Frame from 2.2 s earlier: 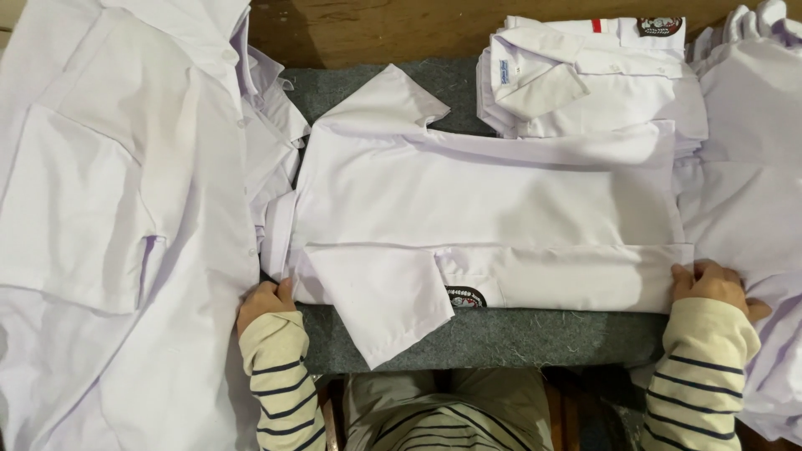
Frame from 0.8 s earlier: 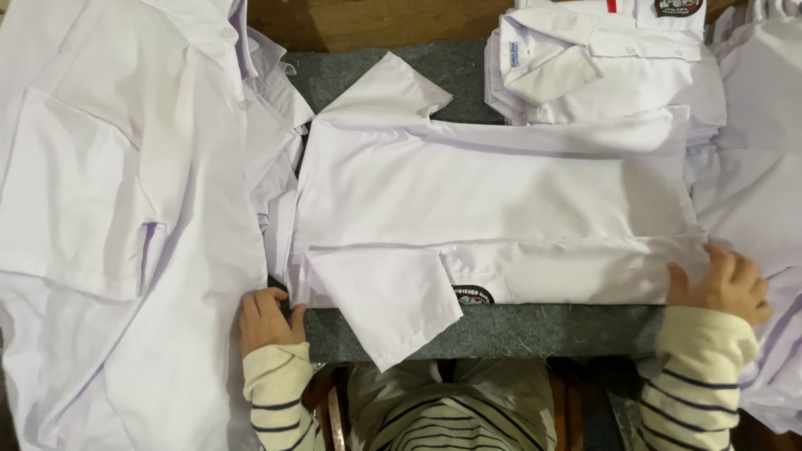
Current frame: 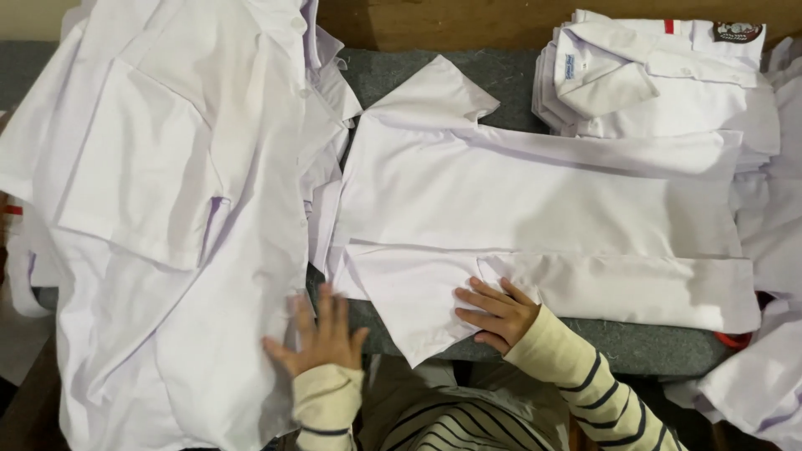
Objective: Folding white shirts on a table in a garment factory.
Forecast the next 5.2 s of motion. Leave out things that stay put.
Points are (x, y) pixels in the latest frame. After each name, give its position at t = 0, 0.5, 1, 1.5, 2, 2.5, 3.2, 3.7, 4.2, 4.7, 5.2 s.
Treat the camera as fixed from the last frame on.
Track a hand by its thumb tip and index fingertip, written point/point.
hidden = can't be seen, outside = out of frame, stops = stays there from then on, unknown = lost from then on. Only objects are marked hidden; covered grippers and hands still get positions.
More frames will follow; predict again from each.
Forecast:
white short-sleeved shirt with black badge: (533, 222) (527, 227) (530, 222) (527, 219) (530, 219) (528, 221) (530, 220) (519, 218) stops
left hand: (366, 326)/(343, 297) (375, 284)/(388, 264) (363, 277)/(386, 262) (363, 267)/(371, 236) (365, 231)/(357, 220) (363, 213)/(358, 212) (375, 238)/(379, 229) (395, 266)/(382, 229) (310, 270)/(299, 283) (309, 269)/(296, 284) (354, 268)/(335, 258)
right hand: (477, 329)/(458, 313) (427, 334)/(417, 287) (457, 407)/(425, 368) (480, 205)/(476, 194) (499, 206)/(499, 183) (639, 262)/(645, 260) (593, 271)/(609, 245) (604, 283)/(612, 246) (747, 324)/(750, 317) (736, 308)/(745, 322) (720, 299)/(727, 289)

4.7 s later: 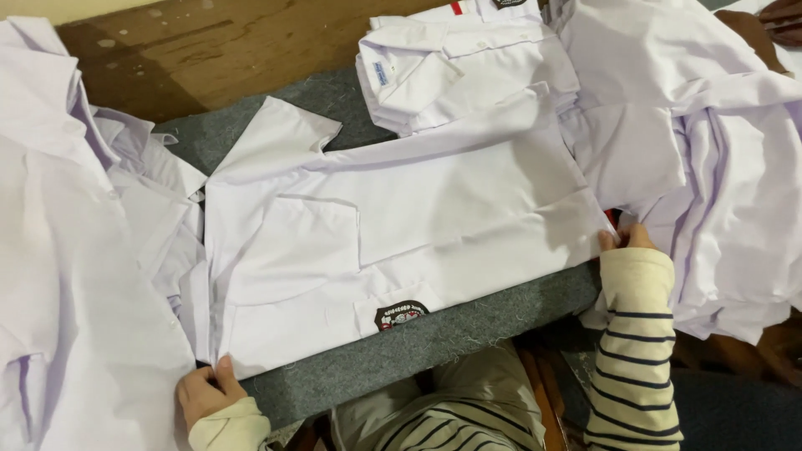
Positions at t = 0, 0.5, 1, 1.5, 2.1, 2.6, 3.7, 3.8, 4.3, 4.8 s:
left hand: (225, 360)/(217, 380) (253, 349)/(226, 349) (397, 312)/(385, 278) stops
right hand: (605, 234)/(618, 242) (589, 233)/(590, 223) (554, 218)/(569, 196) (542, 259)/(568, 217) (544, 244)/(591, 207) (563, 242)/(594, 209) (533, 352)/(584, 323) (497, 358)/(542, 316) (507, 354)/(542, 309) (479, 360)/(498, 309)

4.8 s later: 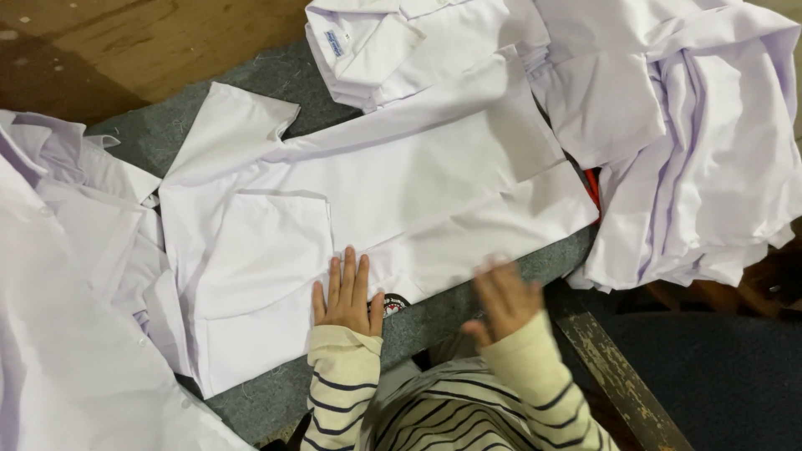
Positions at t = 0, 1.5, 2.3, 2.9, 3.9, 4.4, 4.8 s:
left hand: (380, 295)/(364, 257) (350, 334)/(339, 295) (285, 394)/(244, 376) (277, 426)/(241, 429) (251, 370)/(232, 353) (290, 318)/(280, 300) (280, 327)/(264, 294)
right hand: (465, 333)/(480, 279) (510, 215)/(523, 174) (365, 294)/(337, 272) (360, 294)/(331, 273) (356, 275)/(333, 258) (277, 189)/(293, 179) (272, 187)/(282, 172)

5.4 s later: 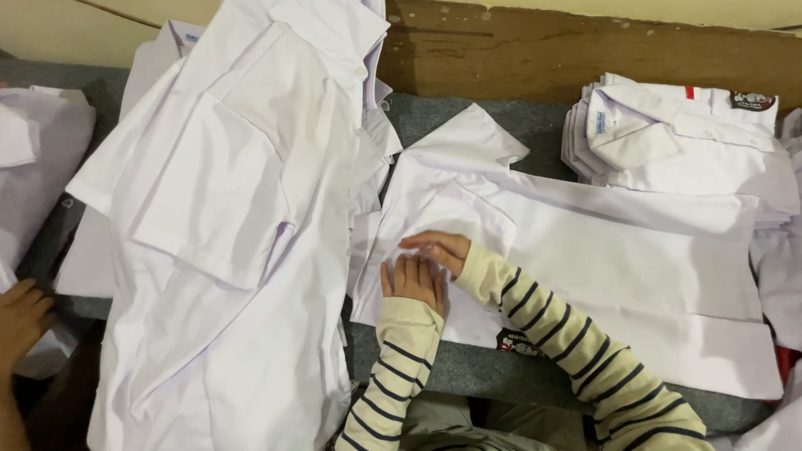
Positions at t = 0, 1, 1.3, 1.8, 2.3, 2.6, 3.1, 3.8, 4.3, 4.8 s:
white short-sleeved shirt with black badge: (551, 268) (561, 265) (563, 263) (557, 259) (565, 264) (567, 264) (572, 262) (576, 265) (576, 265) (562, 266)
left hand: (438, 281)/(427, 258) (443, 280)/(418, 245) (443, 279)/(418, 243) (439, 278)/(414, 241) (516, 323)/(517, 309) (516, 326)/(513, 289) (501, 290)/(499, 271) (334, 343)/(344, 342) (473, 350)/(485, 353) (508, 269)/(511, 272)
right hand: (428, 240)/(407, 235) (434, 188)/(422, 176) (446, 191)/(417, 187) (492, 179)/(456, 180) (597, 280)/(538, 266) (614, 285)/(557, 268) (631, 288)/(572, 270) (620, 291)/(568, 280) (628, 289)/(574, 278) (579, 263)/(563, 296)

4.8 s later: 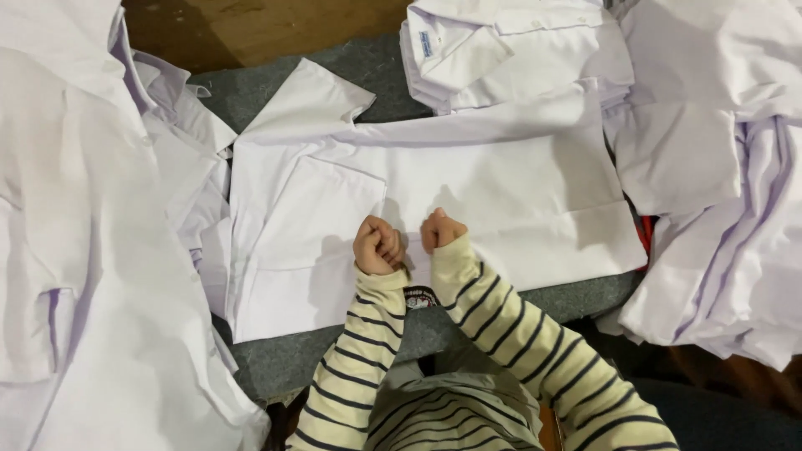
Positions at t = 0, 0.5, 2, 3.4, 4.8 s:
left hand: (384, 232)/(386, 234) (370, 227)/(381, 243) (307, 253)/(314, 272) (215, 285)/(233, 302) (322, 228)/(337, 251)
right hand: (442, 206)/(434, 244) (607, 175)/(601, 210) (601, 180)/(589, 220) (690, 332)/(692, 329) (455, 197)/(456, 232)

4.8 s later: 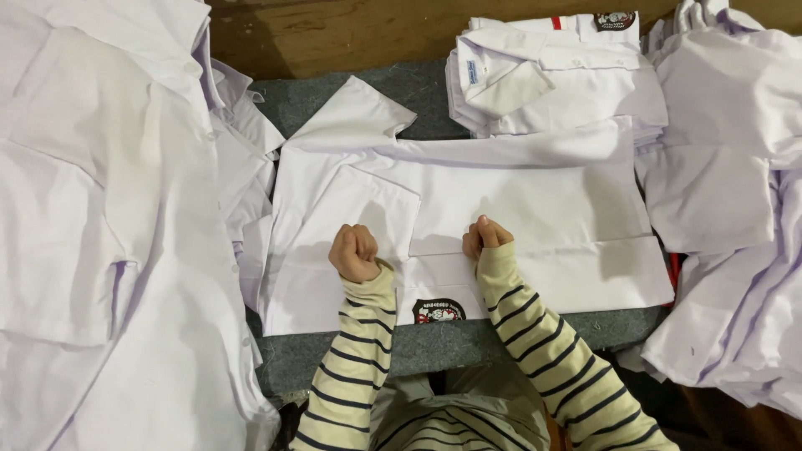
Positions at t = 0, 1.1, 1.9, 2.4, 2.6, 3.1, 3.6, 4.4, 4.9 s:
left hand: (354, 230)/(364, 255) (422, 235)/(420, 259) (270, 279)/(276, 301) (343, 306)/(341, 300) (323, 308)/(326, 294) (307, 246)/(332, 237) (320, 247)/(308, 233) (314, 257)/(297, 239) (315, 259)/(301, 242)
right hand: (482, 214)/(480, 248) (638, 209)/(631, 241) (596, 205)/(589, 228) (388, 195)/(401, 179) (380, 193)/(394, 177) (365, 257)/(363, 253) (380, 310)/(361, 299) (409, 268)/(403, 249) (407, 261)/(405, 250)

